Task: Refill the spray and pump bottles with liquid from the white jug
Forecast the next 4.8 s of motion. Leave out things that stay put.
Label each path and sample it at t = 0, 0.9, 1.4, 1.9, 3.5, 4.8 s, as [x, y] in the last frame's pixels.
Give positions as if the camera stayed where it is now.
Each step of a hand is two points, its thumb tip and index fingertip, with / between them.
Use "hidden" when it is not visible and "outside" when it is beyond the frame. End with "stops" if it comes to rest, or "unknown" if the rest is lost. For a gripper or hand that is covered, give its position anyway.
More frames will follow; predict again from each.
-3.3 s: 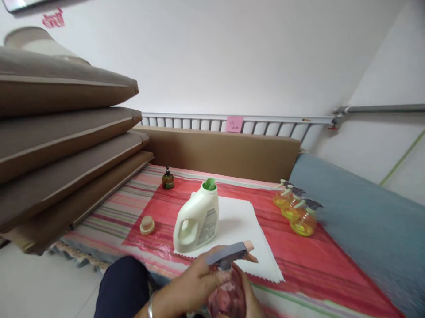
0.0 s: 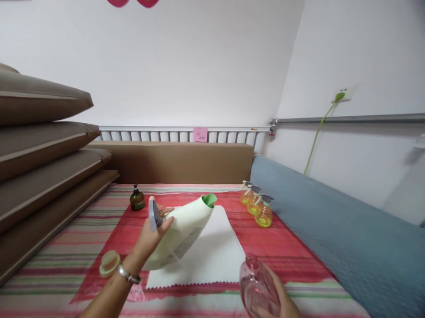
white detergent jug: [181, 232] [192, 241] [192, 240] [190, 237] [162, 236] [177, 219]
clear pink spray bottle: [259, 290] [248, 221] [245, 218] [238, 216] [238, 223] [193, 264]
gray and pink spray head: [154, 214] [177, 214] [178, 213] [175, 213] [125, 234] hidden
left hand: [171, 218]/[168, 210] [190, 223]/[191, 219] [190, 222]/[190, 218] [186, 221]/[188, 218] [139, 226]/[146, 223] unknown
right hand: [261, 296]/[263, 263] [259, 230]/[246, 208] [259, 224]/[240, 204] [253, 214]/[231, 201] [238, 229]/[238, 209] [200, 281]/[192, 248]

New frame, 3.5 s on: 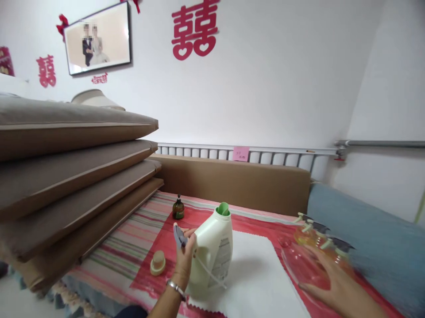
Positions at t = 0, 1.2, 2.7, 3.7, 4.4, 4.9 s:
white detergent jug: [212, 250] [225, 236] stops
clear pink spray bottle: [302, 263] [242, 293] [249, 292] [263, 304] [272, 303] [267, 294]
gray and pink spray head: [180, 237] hidden [233, 238] [241, 251] [252, 250] [246, 246]
right hand: [302, 271]/[300, 245] outside/[240, 275] outside/[248, 272] outside/[251, 278] outside/[251, 275] outside/[255, 270]

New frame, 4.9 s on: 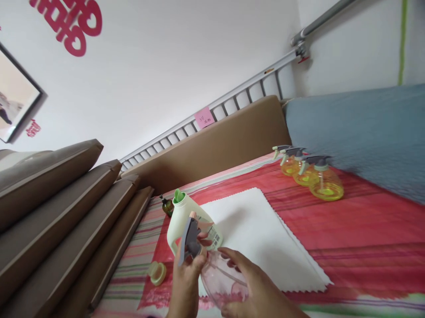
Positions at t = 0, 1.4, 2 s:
clear pink spray bottle: [222, 280] [223, 286] [223, 311]
gray and pink spray head: [191, 238] [197, 237] [195, 246]
left hand: [202, 250]/[202, 237] [205, 254]/[201, 237] [202, 278]/[209, 257]
right hand: [229, 312]/[218, 251] [229, 314]/[211, 258] outside/[211, 282]

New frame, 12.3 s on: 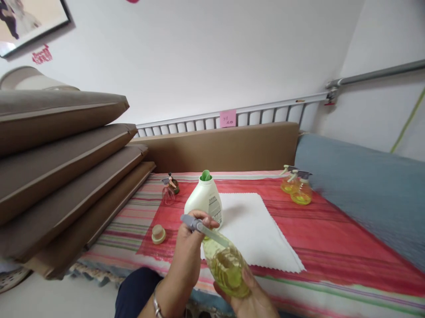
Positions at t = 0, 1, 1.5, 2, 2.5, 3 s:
white detergent jug: [204, 203] [204, 203] [204, 208] [211, 205] [224, 220] [221, 219]
clear yellow spray bottle: [226, 263] hidden hidden [296, 238] [309, 201] [290, 191]
gray and green spray head: [195, 224] [165, 220] [189, 212] [194, 205] [212, 208] [211, 210]
left hand: [207, 217]/[207, 221] [174, 206]/[179, 199] [196, 209]/[192, 199] [196, 209]/[200, 191] [211, 213]/[219, 200] [209, 216]/[218, 200]

